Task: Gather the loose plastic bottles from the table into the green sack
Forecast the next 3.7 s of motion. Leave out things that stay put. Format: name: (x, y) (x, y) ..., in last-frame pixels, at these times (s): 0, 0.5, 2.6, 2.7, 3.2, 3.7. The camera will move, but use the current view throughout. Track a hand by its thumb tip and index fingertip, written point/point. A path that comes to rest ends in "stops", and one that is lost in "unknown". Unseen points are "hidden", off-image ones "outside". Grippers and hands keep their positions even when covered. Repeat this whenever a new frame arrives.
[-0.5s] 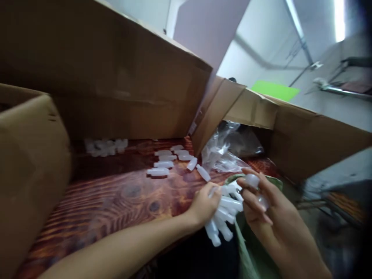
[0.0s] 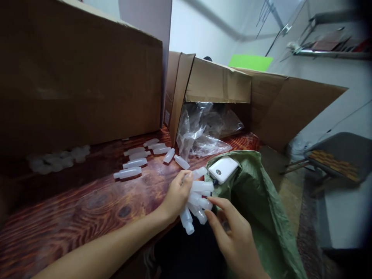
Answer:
small translucent bottle cap: hidden hidden (197, 239) (198, 234) (195, 230) hidden
right hand: (211, 211)/(208, 201) (213, 218)/(207, 208) (196, 243)/(198, 229) (195, 238)/(198, 227) (198, 241)/(192, 235) (192, 257)/(197, 228)

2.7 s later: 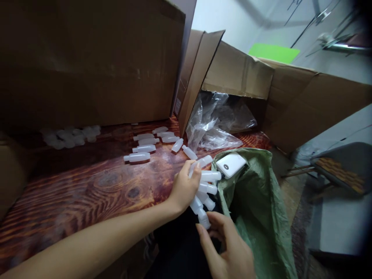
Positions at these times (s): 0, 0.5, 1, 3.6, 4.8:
left hand: (199, 166)/(199, 166) (201, 166)/(201, 167) (203, 167)/(203, 168) (220, 226)/(213, 218) (92, 148)/(101, 152)
right hand: (201, 225)/(204, 216) (204, 228)/(200, 222) (197, 241)/(204, 216) (226, 212)/(222, 201) (141, 153)/(134, 148)

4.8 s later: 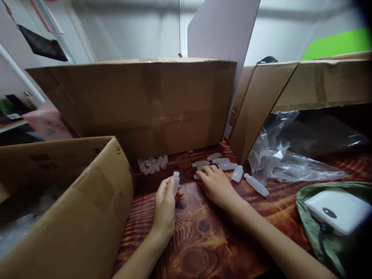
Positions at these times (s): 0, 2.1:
bunch of translucent plastic bottles: (176, 183) (168, 188)
left hand: (175, 177)/(176, 180) (165, 177)/(175, 176)
right hand: (204, 181)/(197, 175) (205, 169)/(205, 166)

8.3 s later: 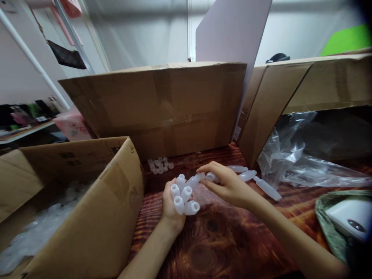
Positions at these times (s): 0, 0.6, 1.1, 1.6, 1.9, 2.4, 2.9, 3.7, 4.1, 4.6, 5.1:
bunch of translucent plastic bottles: (184, 196) (182, 197) (188, 202) (190, 203) (191, 205) (191, 204) (191, 205) (190, 203) (198, 212) (199, 213) (200, 216)
left hand: (177, 179)/(183, 182) (178, 178)/(184, 183) (185, 177)/(189, 184) (187, 178)/(189, 189) (190, 179)/(188, 188) (187, 181)/(188, 189) (188, 180)/(188, 188) (185, 179)/(183, 189) (195, 185)/(196, 196) (196, 187)/(196, 198) (197, 189)/(196, 200)
right hand: (204, 182)/(197, 175) (198, 186)/(188, 182) (204, 187)/(201, 183) (215, 193)/(200, 190) (204, 194)/(212, 194) (211, 190)/(206, 188) (218, 193)/(207, 184) (217, 173)/(213, 178) (209, 197)/(203, 192) (211, 200)/(201, 195) (224, 200)/(207, 191)

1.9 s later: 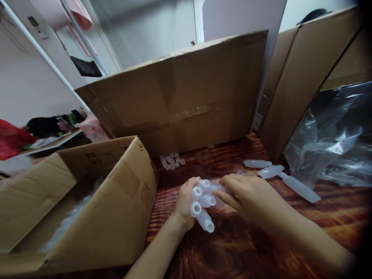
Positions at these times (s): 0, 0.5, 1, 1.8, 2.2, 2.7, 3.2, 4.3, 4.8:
bunch of translucent plastic bottles: (202, 203) (202, 202) (202, 203) (201, 200) (210, 211) (210, 212) (212, 215) (210, 214) (208, 211)
left hand: (200, 176)/(199, 185) (197, 178)/(199, 186) (197, 177)/(199, 185) (194, 176)/(194, 186) (205, 183)/(208, 193) (207, 184)/(208, 196) (208, 187)/(208, 198) (207, 187)/(210, 198) (205, 185)/(206, 195)
right hand: (217, 192)/(226, 193) (224, 189)/(219, 185) (232, 192)/(220, 181) (230, 170)/(227, 174) (221, 196)/(214, 190) (224, 199)/(213, 193) (239, 200)/(218, 189) (226, 214)/(225, 200) (217, 198)/(219, 200)

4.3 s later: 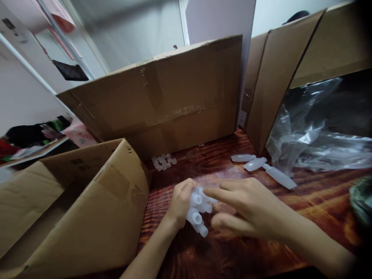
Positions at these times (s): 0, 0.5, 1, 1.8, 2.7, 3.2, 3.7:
left hand: (195, 184)/(198, 194) (193, 182)/(194, 192) (192, 180)/(192, 190) (196, 183)/(195, 193) (198, 184)/(198, 194) (197, 184)/(196, 194) (197, 184)/(195, 194)
right hand: (211, 207)/(211, 194) (203, 194)/(207, 195) (215, 172)/(225, 187) (209, 201)/(199, 196) (208, 201)/(213, 202) (207, 201)/(212, 203) (208, 200)/(210, 200)

